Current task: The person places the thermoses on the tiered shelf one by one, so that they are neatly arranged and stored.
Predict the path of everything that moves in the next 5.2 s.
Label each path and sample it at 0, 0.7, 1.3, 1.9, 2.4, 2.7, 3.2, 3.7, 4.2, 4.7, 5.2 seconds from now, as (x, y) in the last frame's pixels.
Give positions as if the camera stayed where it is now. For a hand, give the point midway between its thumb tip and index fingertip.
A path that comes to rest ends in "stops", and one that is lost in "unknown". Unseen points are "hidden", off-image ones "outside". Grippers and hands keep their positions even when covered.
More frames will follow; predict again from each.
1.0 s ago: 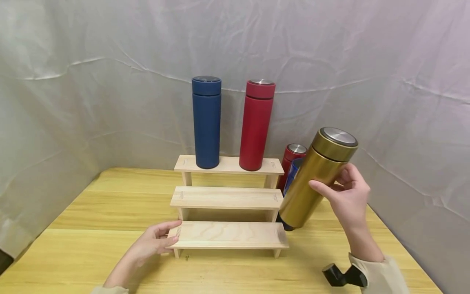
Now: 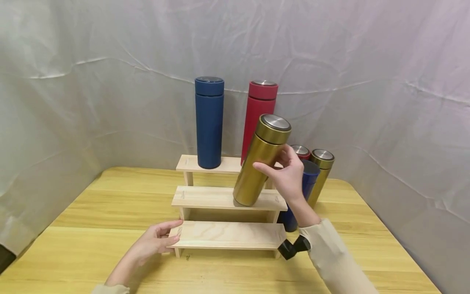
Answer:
gold thermos: (261, 160) (224, 157) (208, 159) stops
right hand: (264, 154) (226, 148) (208, 149) (211, 146) (218, 152) (226, 157) (240, 167) (254, 177) (271, 183) (288, 189) (309, 190)

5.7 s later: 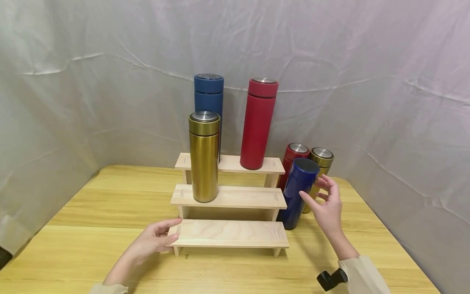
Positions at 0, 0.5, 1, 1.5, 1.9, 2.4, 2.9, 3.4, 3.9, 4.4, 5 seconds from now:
glossy dark blue thermos: (297, 194) (297, 193) (298, 194) (303, 196) (307, 194) (314, 182) (319, 172) (319, 161) (301, 158) (278, 157) (261, 160)
right hand: (313, 184) (307, 185) (306, 185) (311, 189) (317, 187) (321, 173) (327, 161) (328, 148) (309, 144) (287, 143) (268, 147)

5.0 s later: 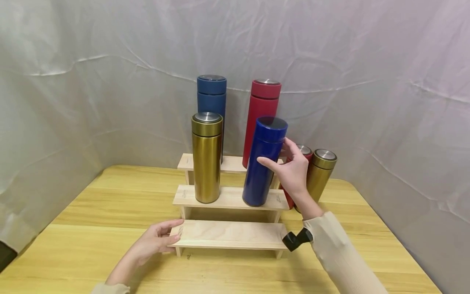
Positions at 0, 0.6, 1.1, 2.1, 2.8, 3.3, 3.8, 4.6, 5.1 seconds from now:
right hand: (271, 148) (268, 147) (268, 147) (290, 161) (302, 176) (320, 178) (330, 175) (326, 165) (325, 168)

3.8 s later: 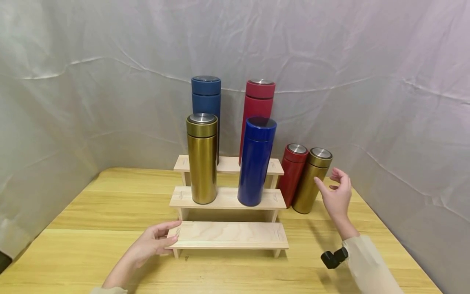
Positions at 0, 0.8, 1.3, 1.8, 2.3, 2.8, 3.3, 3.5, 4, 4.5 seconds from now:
gold thermos: (311, 180) (312, 182) (312, 181) (314, 185) (316, 189) (319, 190) (316, 192) (314, 194) (299, 198) (281, 200)
right hand: (326, 173) (322, 163) (321, 166) (325, 169) (327, 171) (329, 171) (329, 172) (326, 173) (312, 176) (294, 177)

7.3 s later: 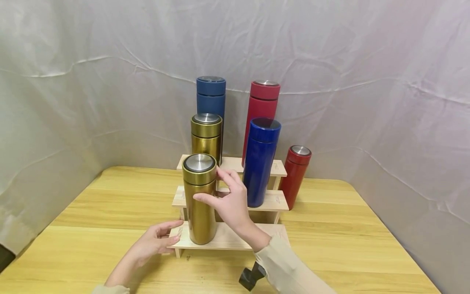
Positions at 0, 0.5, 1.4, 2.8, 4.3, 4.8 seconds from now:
right hand: (205, 181) (205, 181) (226, 184) (278, 193) (306, 168) (303, 164)

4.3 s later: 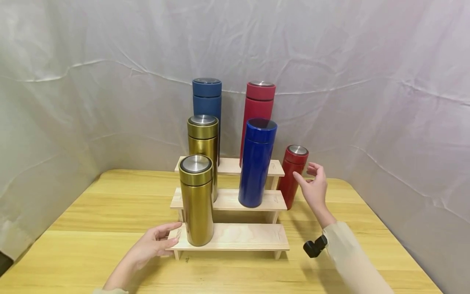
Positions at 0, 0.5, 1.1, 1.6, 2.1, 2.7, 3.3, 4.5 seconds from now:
glossy dark red thermos: (292, 177) (292, 177) (293, 177) (293, 178) (296, 177) (302, 181) (307, 187) (307, 200)
right hand: (303, 168) (301, 164) (298, 162) (298, 163) (301, 162) (309, 164) (315, 168) (318, 177)

